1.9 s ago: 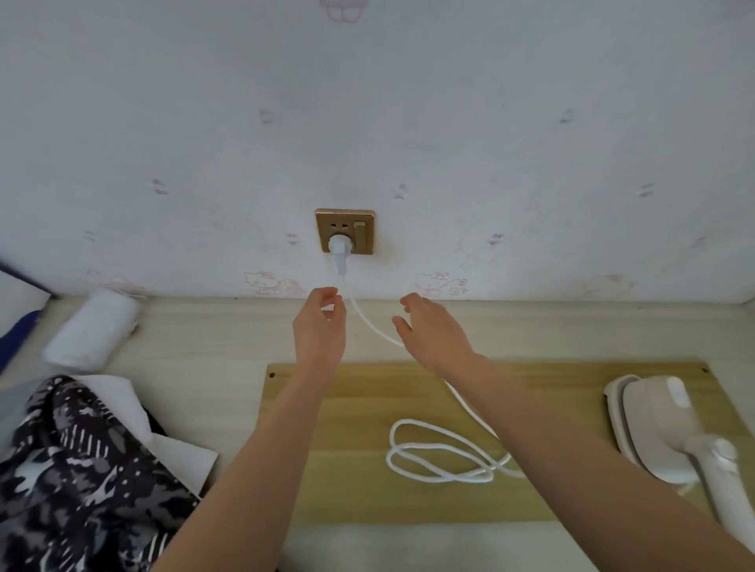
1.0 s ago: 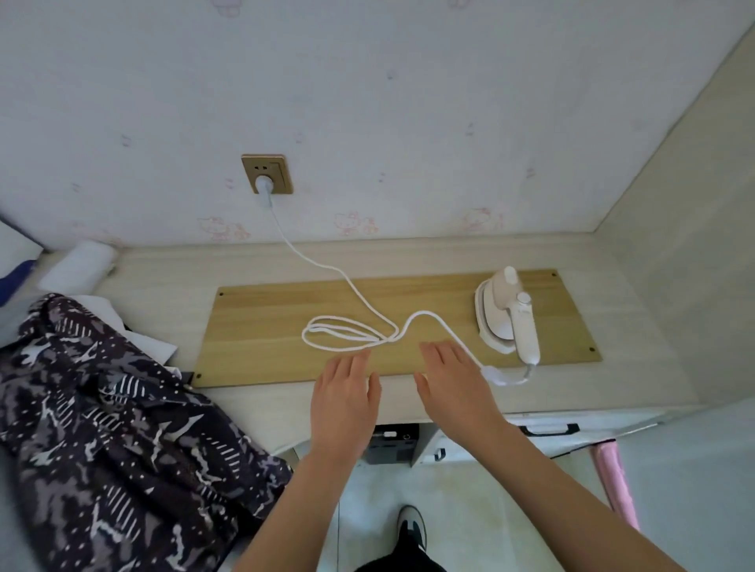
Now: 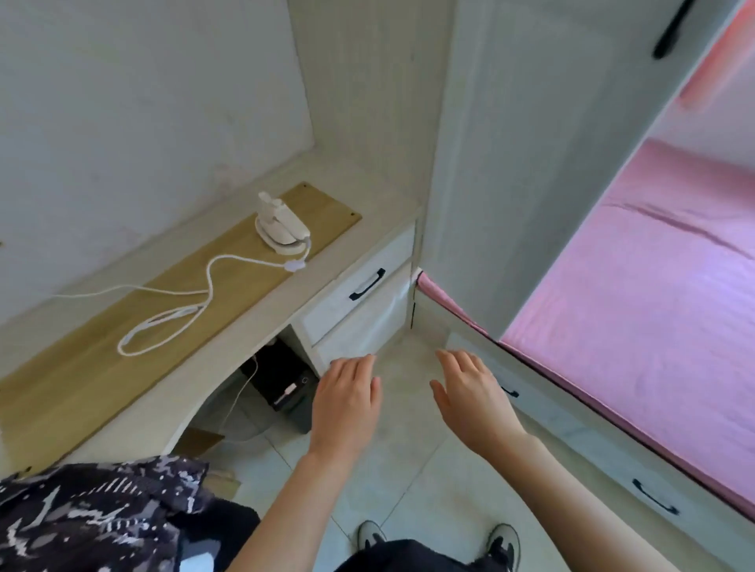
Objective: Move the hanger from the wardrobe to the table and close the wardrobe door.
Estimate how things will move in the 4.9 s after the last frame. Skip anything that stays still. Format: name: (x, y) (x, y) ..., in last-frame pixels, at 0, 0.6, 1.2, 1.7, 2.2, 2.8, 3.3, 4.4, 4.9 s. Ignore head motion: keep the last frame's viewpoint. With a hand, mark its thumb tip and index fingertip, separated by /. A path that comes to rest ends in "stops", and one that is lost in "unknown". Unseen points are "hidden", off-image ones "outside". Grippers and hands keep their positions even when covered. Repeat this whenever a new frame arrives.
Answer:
left hand: (374, 381)/(371, 360) (653, 398)/(633, 380) (677, 328)/(669, 302) (639, 218)/(625, 200) (592, 159)/(582, 136) (532, 43)/(520, 13) outside outside outside
right hand: (434, 389)/(442, 361) (679, 439)/(684, 409) (721, 339)/(723, 318) (672, 228)/(673, 214) (621, 156)/(615, 133) (565, 40)/(555, 12) outside outside outside

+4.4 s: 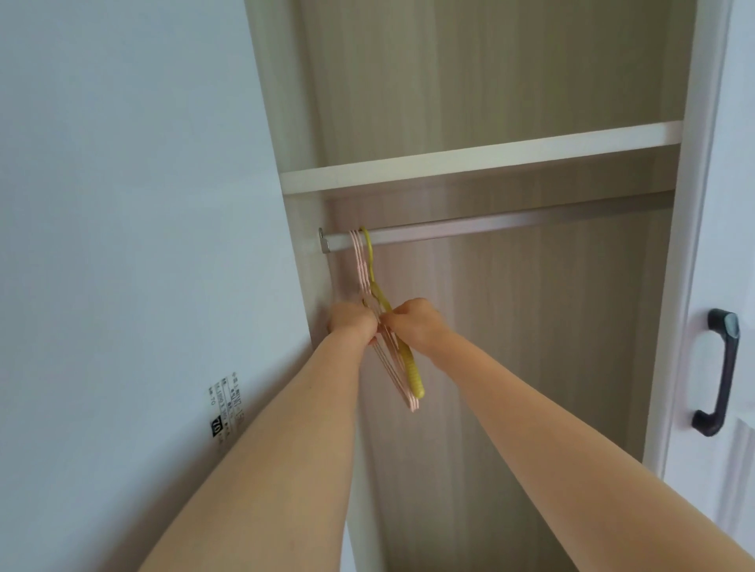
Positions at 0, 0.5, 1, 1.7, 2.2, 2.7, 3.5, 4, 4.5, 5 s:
bunch of pink and yellow hangers: (383, 324) (385, 324) (398, 326) (456, 336) (502, 462) outside hidden hidden hidden hidden
left hand: (366, 318)/(374, 318) (383, 319)/(383, 320) (384, 312)/(390, 308) (438, 326)/(441, 321) (518, 479)/(521, 465) outside unknown
right hand: (382, 318)/(389, 334) (395, 331)/(394, 341) (416, 326)/(410, 333) (501, 344)/(483, 349) (590, 513)/(570, 535) outside unknown

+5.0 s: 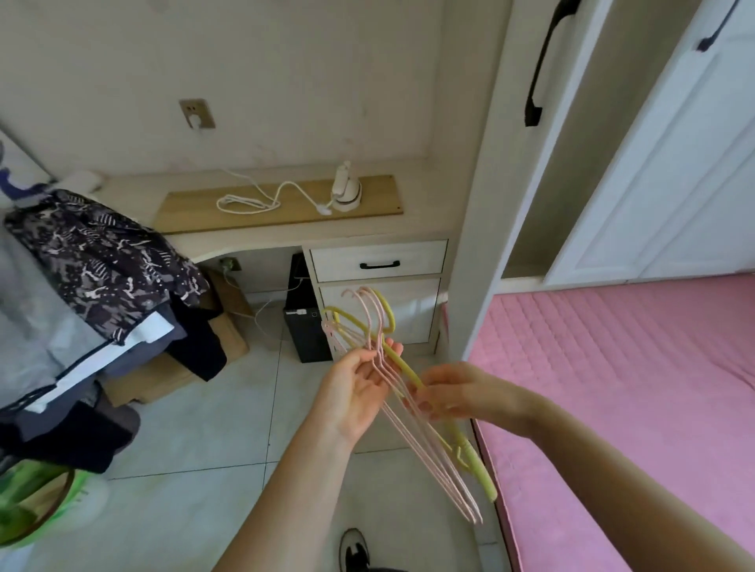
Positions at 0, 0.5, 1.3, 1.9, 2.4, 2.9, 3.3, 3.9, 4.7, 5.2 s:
bunch of pink and yellow hangers: (403, 395) (342, 335) (381, 229) (392, 176) (396, 164) (411, 158) (412, 170) (420, 181) (423, 191) (423, 192)
left hand: (378, 356)/(390, 343) (337, 308)/(344, 295) (370, 206)/(367, 210) (385, 136)/(394, 124) (402, 116)/(407, 118) (385, 123)/(394, 125) (382, 150)/(387, 147) (387, 181)/(387, 181) (383, 190)/(378, 193) (376, 186)/(380, 184)
right hand: (415, 394)/(410, 400) (341, 338)/(332, 351) (376, 225)/(369, 230) (387, 181)/(383, 187) (391, 165)/(388, 170) (408, 171)/(404, 171) (412, 184)/(415, 188) (418, 192)/(416, 196) (415, 199)/(416, 199) (412, 200)/(418, 193)

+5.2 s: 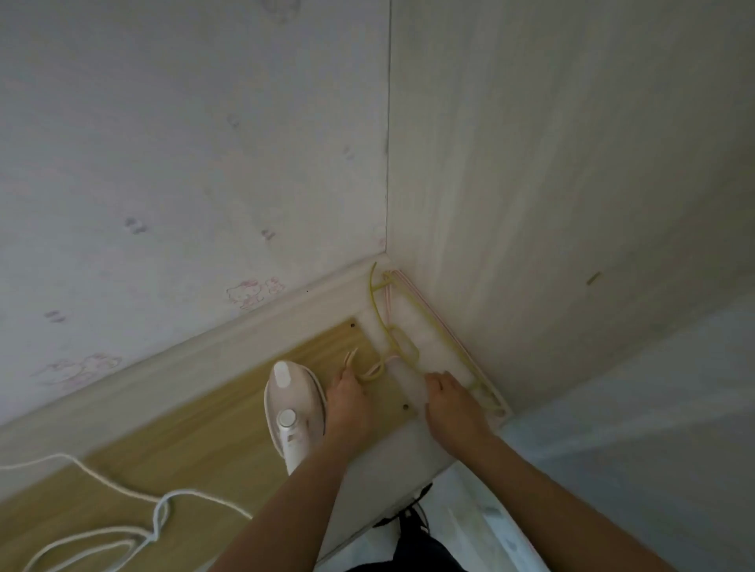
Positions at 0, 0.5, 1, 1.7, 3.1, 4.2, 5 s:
white wardrobe door with black handle: (661, 442) (661, 442) (661, 442) (661, 442) outside (667, 136) (551, 116)
left hand: (356, 394)/(354, 371) (407, 473)/(413, 437) outside/(572, 571) outside unknown
right hand: (432, 400)/(430, 371) (486, 526)/(501, 476) outside unknown

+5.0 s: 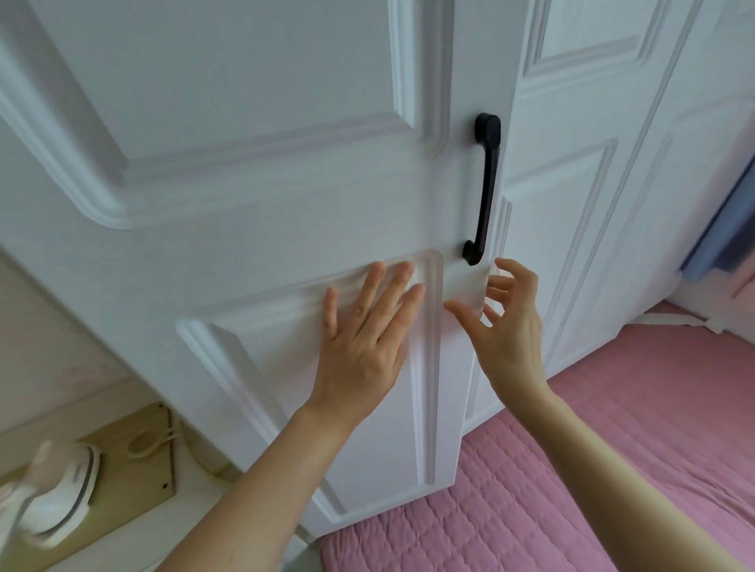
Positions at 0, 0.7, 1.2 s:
white wardrobe door with black handle: (295, 224) (276, 218) (274, 213)
left hand: (385, 321)/(411, 278) (347, 298)/(342, 253) (347, 292)/(341, 248)
right hand: (449, 303)/(493, 260) (382, 308)/(414, 252) (372, 296)/(405, 237)

